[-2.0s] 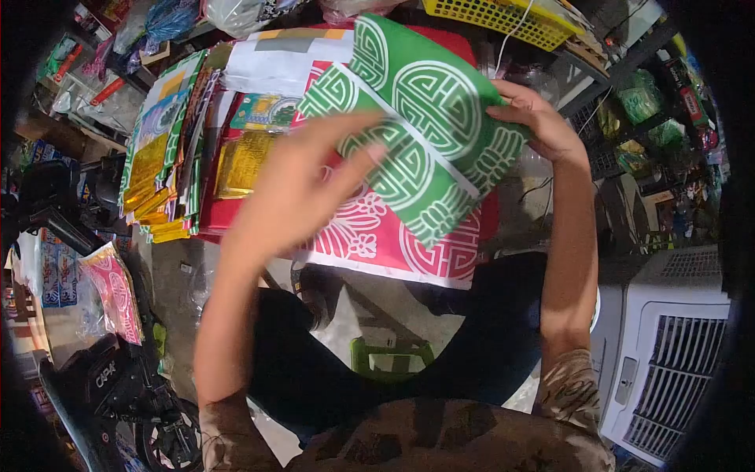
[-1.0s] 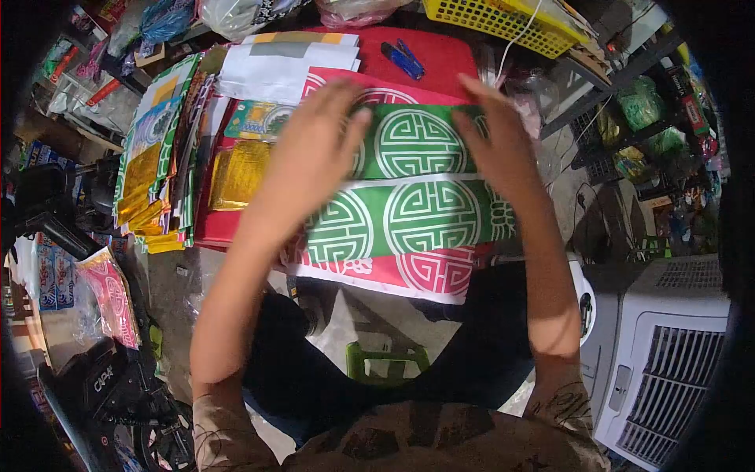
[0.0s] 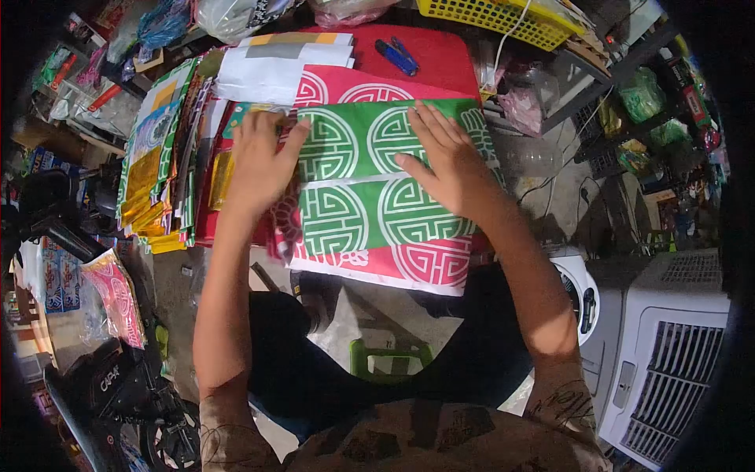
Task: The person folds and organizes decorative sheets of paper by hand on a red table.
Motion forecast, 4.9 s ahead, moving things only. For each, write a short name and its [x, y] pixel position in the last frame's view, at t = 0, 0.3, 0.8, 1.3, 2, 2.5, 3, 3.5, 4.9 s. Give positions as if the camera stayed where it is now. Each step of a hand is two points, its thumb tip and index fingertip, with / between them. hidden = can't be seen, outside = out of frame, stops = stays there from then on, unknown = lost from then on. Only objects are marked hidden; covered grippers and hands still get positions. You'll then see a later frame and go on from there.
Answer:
green patterned paper sheets: [395, 176] [395, 176] [393, 175] [390, 171] [400, 168] [393, 160] [396, 159] [394, 155] [403, 153]
left hand: [309, 131]/[283, 118] [321, 131]/[311, 110] [313, 116]/[316, 118] [294, 107]/[304, 104] [311, 101]/[319, 111] [299, 94]/[309, 93] [304, 86]/[324, 100] [291, 72]/[324, 87] [313, 82]/[324, 96]
right hand: [401, 160]/[417, 111] [404, 164]/[417, 112] [405, 164]/[414, 113] [412, 147]/[428, 104] [481, 102]/[474, 107] [489, 96]/[476, 96] [487, 89]/[470, 86] [490, 91]/[473, 86] [480, 91]/[473, 92]

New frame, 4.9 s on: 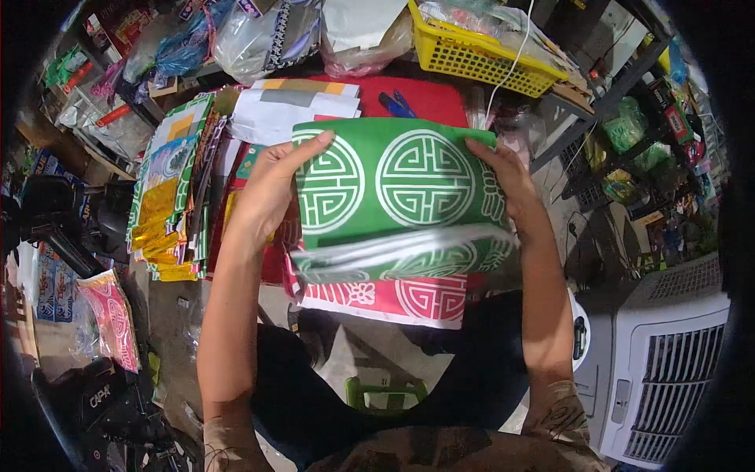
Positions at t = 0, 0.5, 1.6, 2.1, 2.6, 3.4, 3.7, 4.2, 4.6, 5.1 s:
left hand: [327, 136]/[335, 148] [327, 138]/[329, 147] [382, 170]/[380, 142] [386, 189]/[363, 145] [382, 169]/[377, 133] [381, 171]/[340, 128] [393, 167]/[387, 137] [387, 170]/[347, 127] [381, 169]/[335, 127] [420, 223]/[416, 177]
right hand: [469, 142]/[462, 143] [456, 143]/[454, 146] [432, 160]/[444, 128] [402, 189]/[416, 152] [397, 180]/[407, 142] [417, 180]/[451, 141] [399, 177]/[405, 145] [406, 182]/[431, 141] [414, 176]/[434, 139] [429, 151]/[438, 140]

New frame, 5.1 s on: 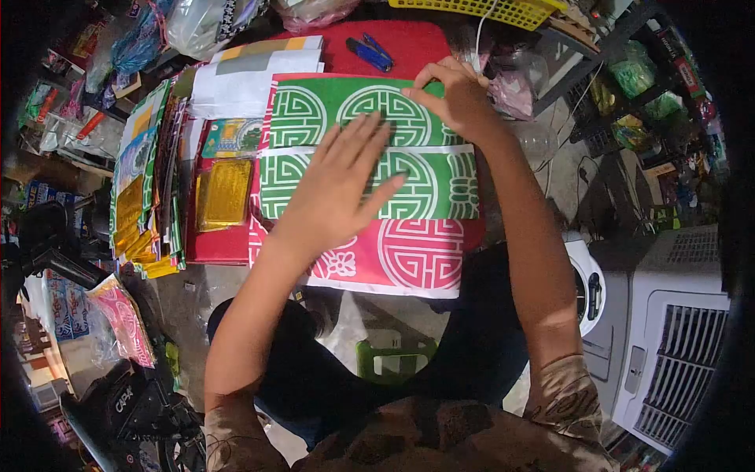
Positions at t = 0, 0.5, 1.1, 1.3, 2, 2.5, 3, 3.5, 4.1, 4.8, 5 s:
green patterned paper sheets: [368, 149] [368, 152] [364, 150] [367, 146] [346, 124] [359, 148] [362, 154] [365, 161] stops
left hand: [398, 180]/[388, 125] [397, 194]/[391, 141] [401, 194]/[386, 137] [367, 146]/[338, 84] [255, 101]/[268, 102] [285, 135]/[286, 120] [267, 149]/[285, 116] [289, 165]/[311, 142] [311, 191]/[319, 163] [316, 182]/[329, 158] [349, 202]/[353, 162]
right hand: [408, 94]/[418, 81] [402, 88]/[400, 75] [389, 73]/[396, 64] [389, 73]/[389, 68] [432, 84]/[427, 77] [439, 119]/[433, 101] [447, 115]/[444, 98] [459, 132]/[442, 97] [483, 145]/[475, 92] [410, 157]/[395, 117] [412, 159]/[395, 121]

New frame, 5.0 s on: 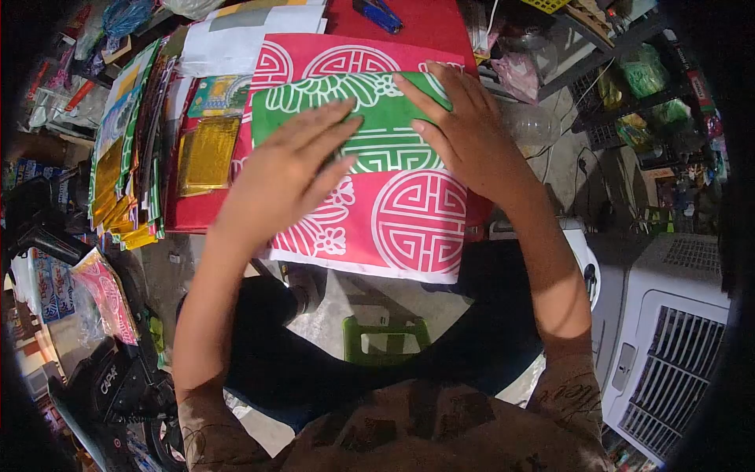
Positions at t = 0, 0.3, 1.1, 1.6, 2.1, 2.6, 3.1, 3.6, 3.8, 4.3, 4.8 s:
left hand: [347, 164]/[355, 120] [364, 182]/[367, 121] [362, 185]/[366, 122] unknown
right hand: [419, 124]/[403, 80] [419, 125]/[403, 80] [427, 115]/[406, 80] [426, 116]/[405, 80] [394, 138]/[377, 99] [355, 137]/[364, 85] [446, 113]/[449, 74] [394, 106]/[398, 64] [388, 116]/[390, 76] stops

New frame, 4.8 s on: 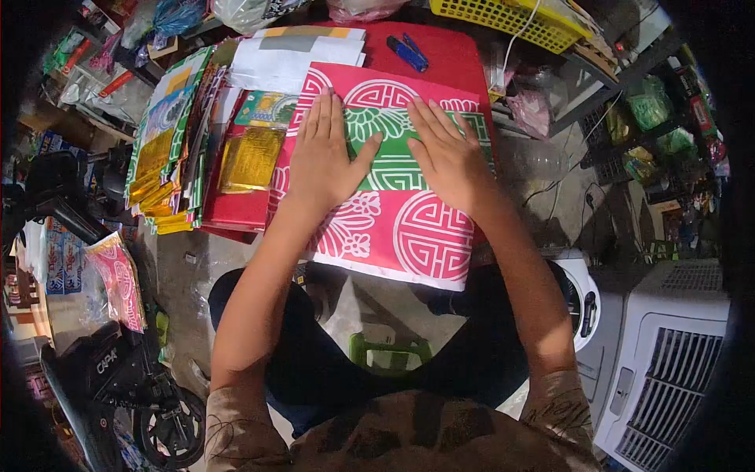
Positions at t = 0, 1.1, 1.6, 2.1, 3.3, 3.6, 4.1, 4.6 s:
green patterned paper sheets: [393, 150] [399, 150] [402, 148] [402, 170] [492, 98] [477, 117] [462, 108] [468, 105]
pink patterned paper sheets: [380, 195] [380, 195] [380, 195] [380, 195] [391, 260] [384, 254] [378, 249] [313, 341]
left hand: [377, 138]/[330, 93] [374, 145]/[347, 102] [372, 147]/[342, 101] [371, 151]/[353, 104] [376, 342]/[379, 330] [366, 342]/[369, 330] [361, 349]/[371, 328] [301, 407]/[286, 373]
right hand: [413, 143]/[414, 108] [464, 126]/[475, 93] [465, 125]/[485, 107] [477, 151]/[477, 145] [483, 150]/[491, 121] [451, 139]/[468, 102] [432, 102]/[450, 67] [422, 100]/[435, 63]

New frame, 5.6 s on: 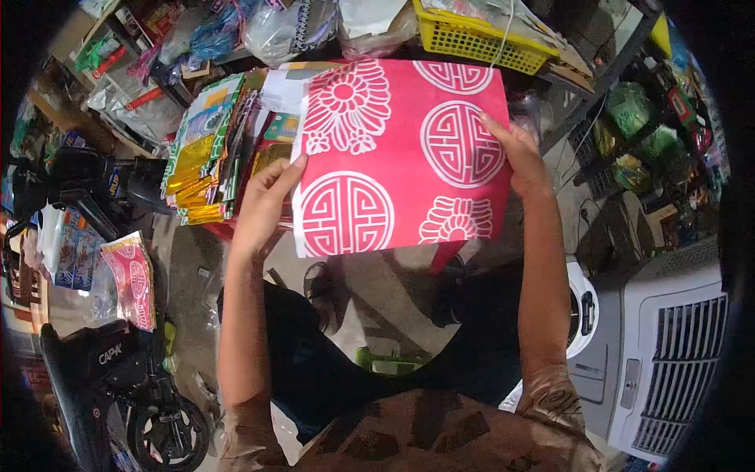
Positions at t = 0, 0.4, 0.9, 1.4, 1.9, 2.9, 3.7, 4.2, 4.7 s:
pink patterned paper sheets: [401, 156] [400, 164] [395, 149] [377, 154] [381, 167] [393, 150] [491, 184] [463, 226] [391, 254]
left hand: [298, 162]/[306, 179] [320, 189]/[329, 177] [277, 173]/[265, 141] [304, 188]/[291, 160] [329, 210]/[307, 157] [281, 177]/[305, 171] [270, 171]/[292, 168] [181, 163]/[199, 155] [211, 215]/[203, 193]
right hand: [485, 116]/[474, 118] [479, 123]/[495, 111] [520, 107]/[498, 96] [488, 153]/[490, 134] [349, 110]/[342, 92] [570, 94]/[580, 74] [658, 136]/[640, 113] [624, 154]/[605, 137] [575, 205]/[565, 197]

